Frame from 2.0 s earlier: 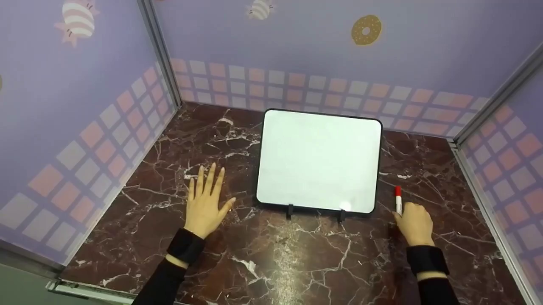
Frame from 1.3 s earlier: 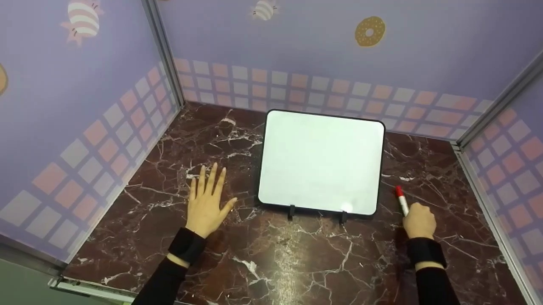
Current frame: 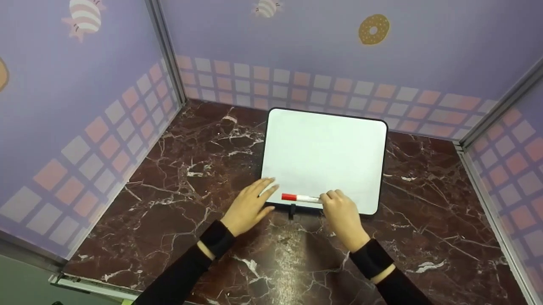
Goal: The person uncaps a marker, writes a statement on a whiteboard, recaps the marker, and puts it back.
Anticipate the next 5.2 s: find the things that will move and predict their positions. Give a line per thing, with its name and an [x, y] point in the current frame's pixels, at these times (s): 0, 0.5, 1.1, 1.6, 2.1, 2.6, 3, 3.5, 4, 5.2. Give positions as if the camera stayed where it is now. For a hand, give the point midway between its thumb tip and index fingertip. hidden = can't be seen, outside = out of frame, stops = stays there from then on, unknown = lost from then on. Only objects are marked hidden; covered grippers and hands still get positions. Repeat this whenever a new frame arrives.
white marker with red end: [309, 199] [303, 203] [312, 195] [319, 194] [321, 194] [311, 196] [312, 199] [319, 187] [326, 175] [295, 154]
red marker cap: [288, 197] [283, 202] [262, 186] [225, 180] [225, 187] stops
left hand: [274, 193] [283, 201] [261, 184] [221, 176] [222, 180] [298, 190] [303, 198] [304, 189] [276, 156] [260, 161]
right hand: [321, 197] [315, 200] [324, 192] [330, 191] [333, 191] [325, 191] [321, 194] [319, 180] [321, 167] [283, 149]

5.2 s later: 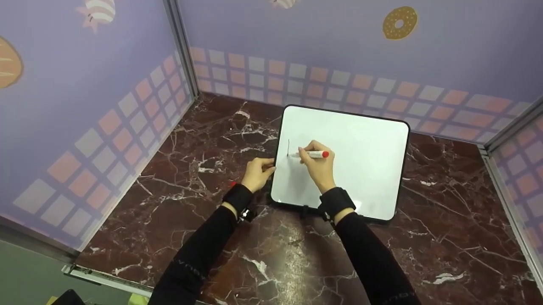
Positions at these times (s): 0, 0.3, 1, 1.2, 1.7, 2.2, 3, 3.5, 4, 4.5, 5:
white marker with red end: [311, 154] [312, 157] [320, 153] [319, 149] [316, 164] [325, 161] [328, 164] [333, 151] [335, 165] [343, 151] [342, 164]
right hand: [298, 149] [300, 152] [309, 145] [307, 141] [307, 158] [316, 155] [318, 157] [322, 144] [325, 158] [332, 143] [331, 158]

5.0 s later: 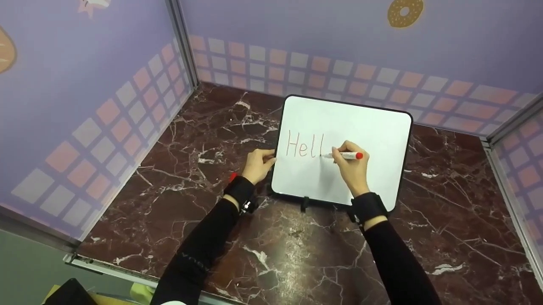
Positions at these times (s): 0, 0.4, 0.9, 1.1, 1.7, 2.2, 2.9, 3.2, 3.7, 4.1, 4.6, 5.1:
white marker with red end: [344, 155] [352, 156] [356, 154] [352, 155] [368, 154] [370, 156] [374, 157] [379, 161] [386, 160] [388, 162] [388, 159] [393, 162]
right hand: [333, 149] [341, 149] [346, 147] [343, 149] [359, 147] [360, 148] [365, 150] [369, 154] [377, 152] [379, 154] [379, 150] [384, 153]

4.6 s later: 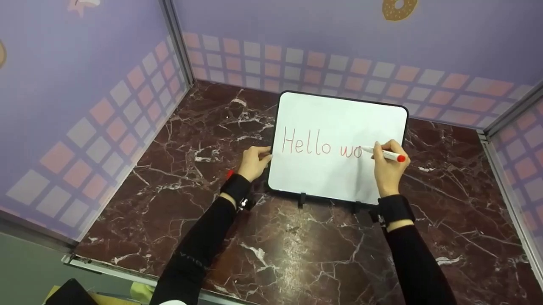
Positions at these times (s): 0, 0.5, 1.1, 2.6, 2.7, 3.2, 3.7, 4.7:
white marker with red end: [384, 153] [388, 157] [390, 157] [405, 163] [407, 162] [402, 162] [408, 152] [418, 154]
right hand: [375, 145] [379, 148] [382, 148] [397, 155] [400, 154] [394, 153] [398, 143] [410, 145]

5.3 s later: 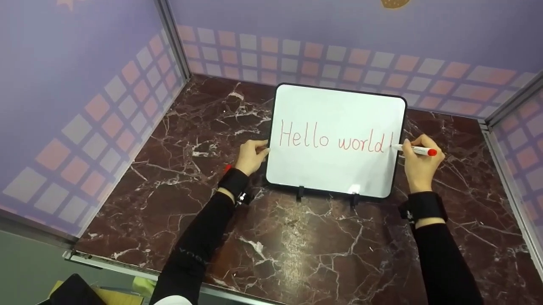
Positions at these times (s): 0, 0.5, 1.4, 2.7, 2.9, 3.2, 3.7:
white marker with red end: [414, 149] [416, 154] [438, 159] [372, 168] [361, 173] [356, 179] [348, 171]
red marker cap: [227, 168] [227, 168] [227, 168] [316, 162] [323, 171] [323, 176] [317, 171]
left hand: [267, 142] [267, 141] [229, 155] [314, 160] [321, 167] [323, 172] [317, 169]
right hand: [406, 141] [407, 147] [429, 147] [362, 158] [351, 164] [343, 170] [350, 162]

